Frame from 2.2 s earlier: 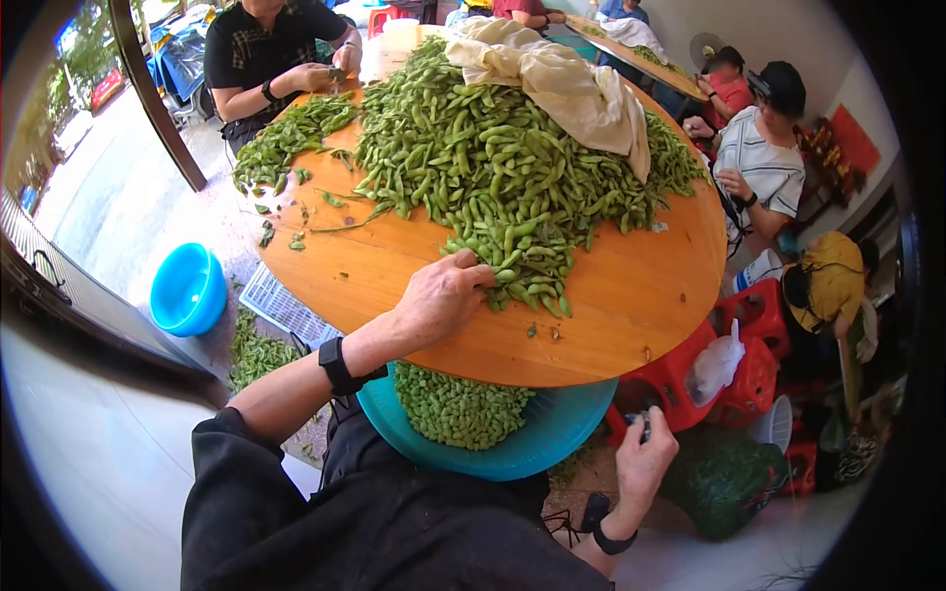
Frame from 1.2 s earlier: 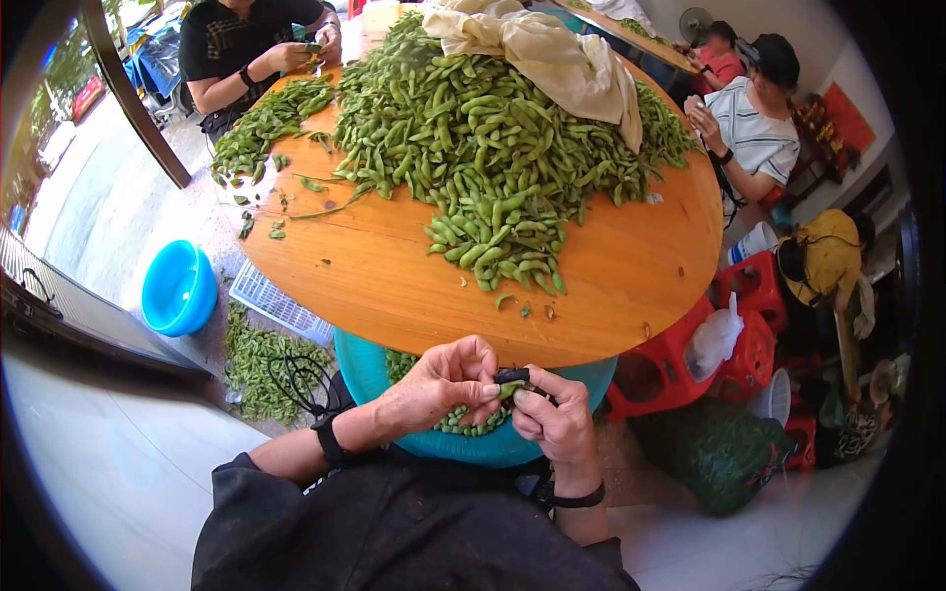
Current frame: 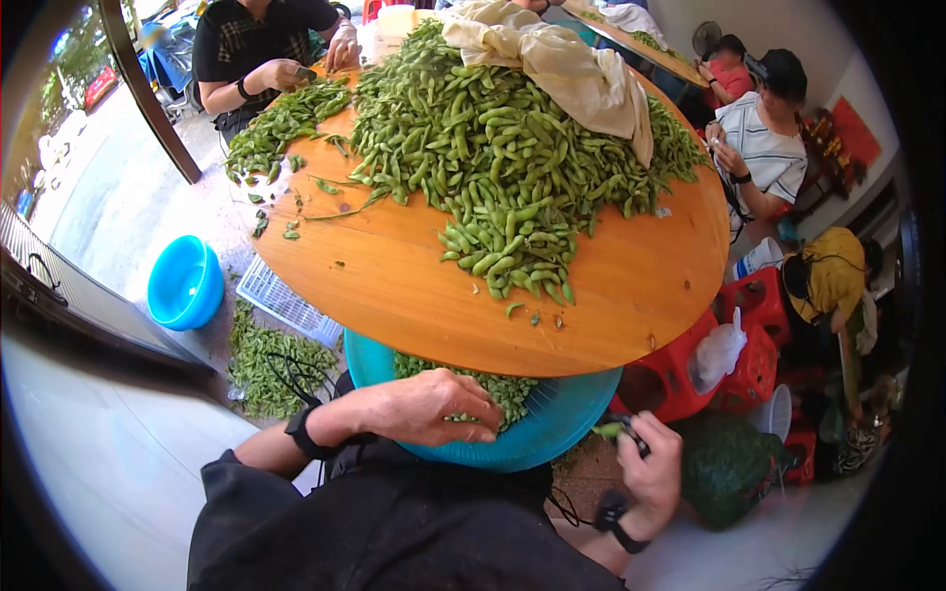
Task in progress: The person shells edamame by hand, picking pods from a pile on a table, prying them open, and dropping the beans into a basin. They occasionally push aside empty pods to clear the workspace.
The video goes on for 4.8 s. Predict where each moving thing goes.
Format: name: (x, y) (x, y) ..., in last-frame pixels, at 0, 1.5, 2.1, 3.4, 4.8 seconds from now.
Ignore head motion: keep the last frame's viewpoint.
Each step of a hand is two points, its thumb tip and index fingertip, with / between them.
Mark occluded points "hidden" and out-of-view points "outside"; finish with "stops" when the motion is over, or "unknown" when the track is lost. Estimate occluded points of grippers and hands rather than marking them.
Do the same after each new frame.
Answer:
black shelling tool: (630, 430) (530, 386) (526, 400) (550, 393) (524, 359)
left hand: (486, 432)/(496, 426) (508, 393)/(500, 408) (507, 405)/(487, 407) (498, 418)/(526, 392) (497, 363)/(499, 358)
right hand: (625, 441)/(624, 432) (532, 396)/(524, 392) (514, 412)/(517, 401) (543, 406)/(546, 401) (528, 368)/(512, 356)

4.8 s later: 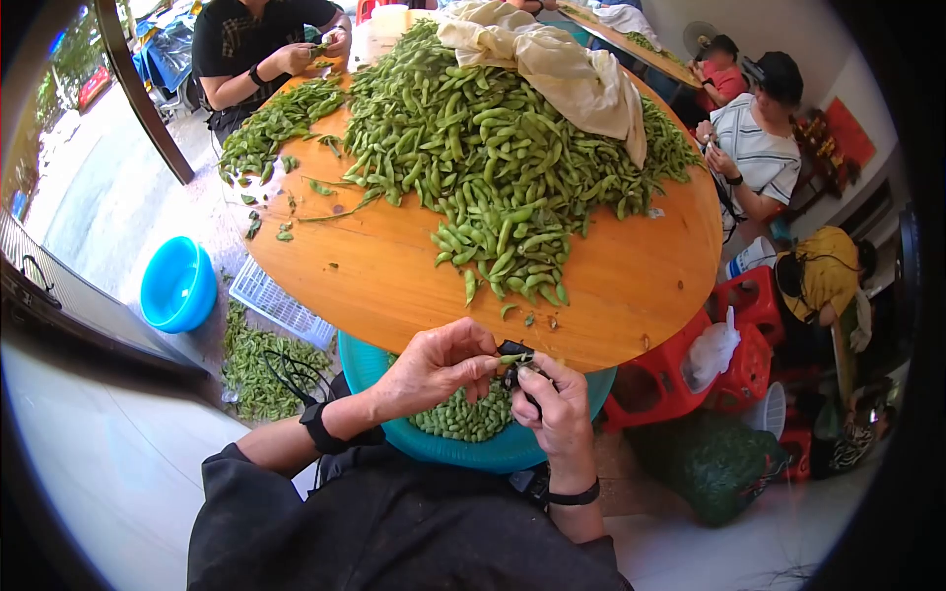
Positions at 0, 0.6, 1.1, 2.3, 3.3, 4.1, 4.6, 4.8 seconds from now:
black shelling tool: (519, 361) (523, 377) (525, 386) (517, 396) (516, 362) (535, 356) (538, 334) (542, 324)
edamame pod with stem: (508, 361) (512, 386) (508, 392) (492, 399) hidden hidden hidden hidden
green edamame pod: hidden hidden hidden hidden (499, 344) (524, 357) (517, 332) (514, 321)
left hand: (492, 364)/(494, 360) (492, 375)/(496, 379) (499, 387)/(486, 409) (482, 404)/(498, 404) (487, 358)/(481, 352) (515, 357)/(514, 348) (505, 323)/(510, 325) (506, 313)/(518, 317)
right hand: (523, 369)/(507, 357) (529, 385)/(516, 376) (519, 396)/(513, 390) (512, 407)/(513, 401) (512, 368)/(501, 360) (528, 367)/(516, 359) (530, 342)/(517, 334) (530, 331)/(526, 317)

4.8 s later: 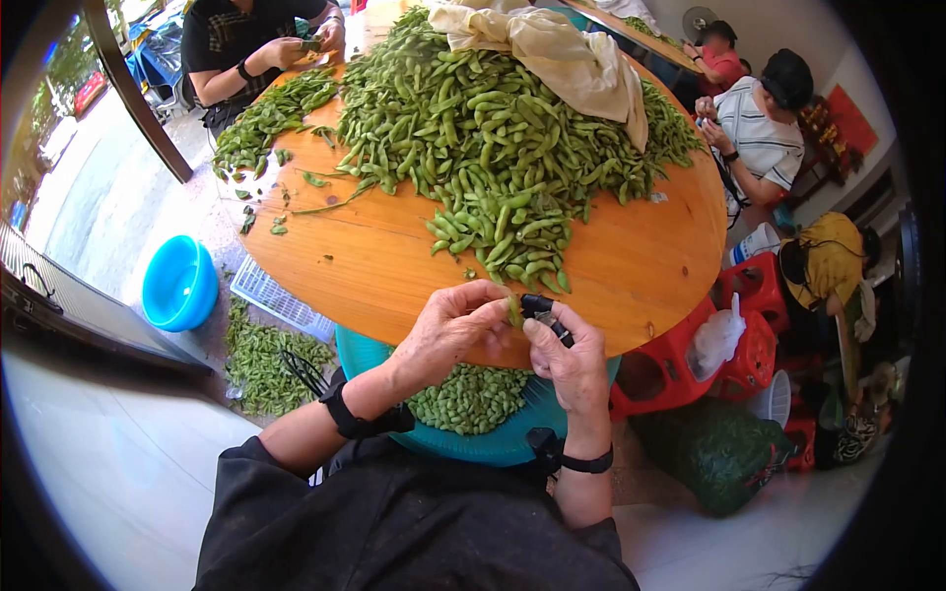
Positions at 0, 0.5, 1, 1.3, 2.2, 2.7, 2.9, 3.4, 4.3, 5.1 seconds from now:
black shelling tool: (542, 313) (551, 316) (529, 323) (552, 329) (630, 391) (650, 405) (629, 389) (606, 369) (608, 381) (537, 345)
green edamame pod: (513, 310) (519, 311) (513, 325) (517, 346) (593, 410) hidden hidden hidden hidden hidden
left hand: (504, 302)/(517, 306) (507, 293)/(526, 303) (511, 321)/(529, 322) (508, 341)/(524, 334) (492, 427)/(507, 419) (500, 351)/(512, 315) (501, 345)/(518, 307) (551, 384)/(566, 324) (501, 255)/(491, 246) (520, 353)/(508, 352)
right hand: (530, 320)/(525, 306) (529, 328)/(538, 305) (517, 341)/(525, 318) (539, 342)/(537, 317) (616, 406)/(615, 391) (645, 408)/(642, 410) (622, 394)/(619, 391) (599, 375)/(596, 364) (602, 386)/(599, 381) (537, 354)/(522, 341)

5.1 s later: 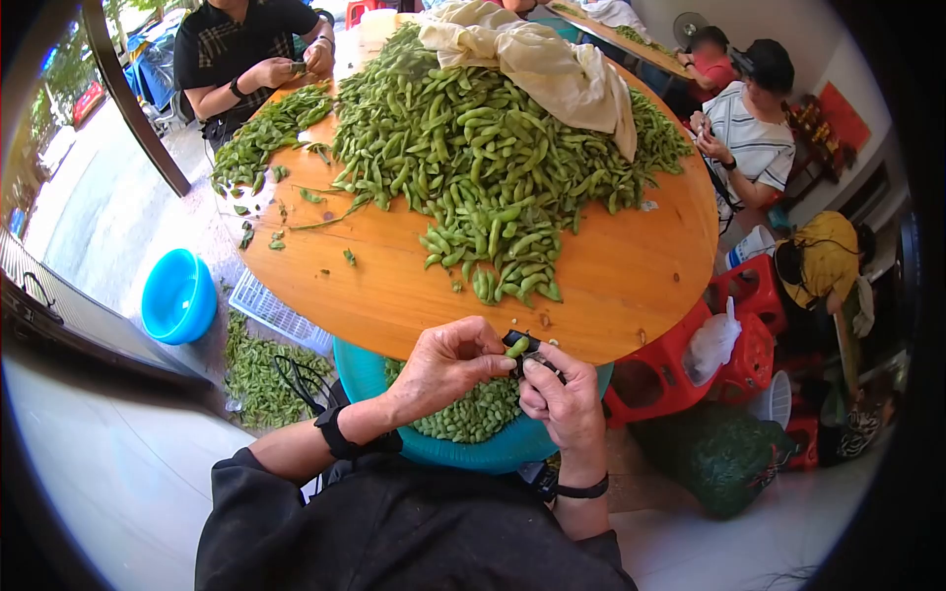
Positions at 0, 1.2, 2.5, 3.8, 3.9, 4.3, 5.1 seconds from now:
left hand: (511, 361)/(499, 361) (505, 354)/(522, 343) (515, 364)/(520, 356) (502, 351)/(512, 348) (499, 347)/(509, 341) (499, 348)/(504, 353) (505, 359)/(520, 361)
right hand: (528, 362)/(513, 350) (520, 367)/(519, 363) (515, 368)/(523, 357) (514, 362)/(528, 347) (512, 365)/(526, 350) (516, 365)/(534, 347) (524, 365)/(530, 341)

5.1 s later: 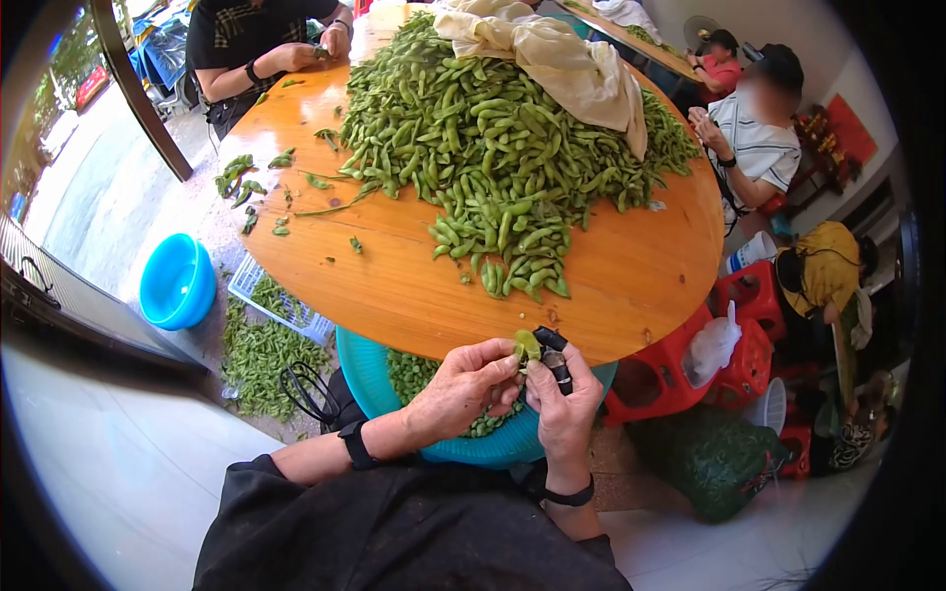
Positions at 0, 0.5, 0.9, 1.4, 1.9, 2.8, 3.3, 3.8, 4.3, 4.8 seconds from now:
black shelling tool: (554, 352) (546, 360) (556, 357) (677, 391) (557, 344) (553, 302) (553, 297) (569, 302) (553, 327) (543, 374)
green edamame pod: hidden hidden hidden hidden (491, 303) (537, 306) (537, 300) (553, 302) (536, 318) (522, 361)
left hand: (513, 354)/(528, 357) (512, 358)/(526, 354) (506, 364)/(524, 344) (493, 292)/(487, 280) (493, 307)/(491, 295) (526, 302)/(523, 308) (522, 314)/(514, 297) (502, 298)/(500, 276) (524, 337)/(538, 304) (515, 360)/(521, 363)
right hand: (532, 361)/(539, 337) (526, 368)/(540, 355) (533, 368)/(542, 345) (672, 401)/(675, 399) (552, 353)/(545, 333) (551, 312)/(538, 302) (549, 303)/(540, 295) (567, 307)/(553, 301) (542, 333)/(535, 331) (530, 383)/(532, 372)

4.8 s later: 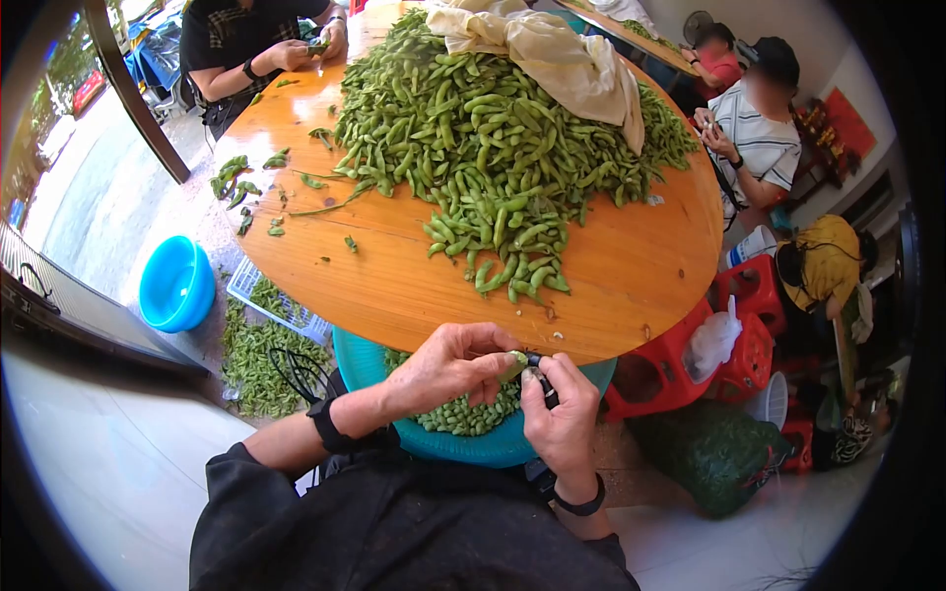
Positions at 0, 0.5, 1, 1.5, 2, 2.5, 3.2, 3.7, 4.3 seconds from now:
black shelling tool: (540, 372) (536, 383) (658, 423) (647, 406) (636, 397) (613, 393) (581, 386) (600, 395) (593, 395)
green edamame pod: (519, 359) (515, 374) (619, 426) hidden hidden hidden hidden hidden hidden
left hand: (512, 358)/(518, 361) (498, 373)/(528, 358) (424, 344)/(454, 354) (388, 289)/(431, 301) (357, 240)/(366, 226) (560, 439)/(627, 522) (673, 515)/(643, 541) (520, 350)/(537, 352) (530, 373)/(546, 359)
right hand: (527, 381)/(528, 371) (528, 389)/(536, 385) (650, 433)/(654, 424) (642, 408)/(646, 405) (635, 402)/(638, 397) (542, 391)/(544, 385) (576, 395)/(580, 389) (596, 401)/(593, 391) (589, 403)/(586, 391)

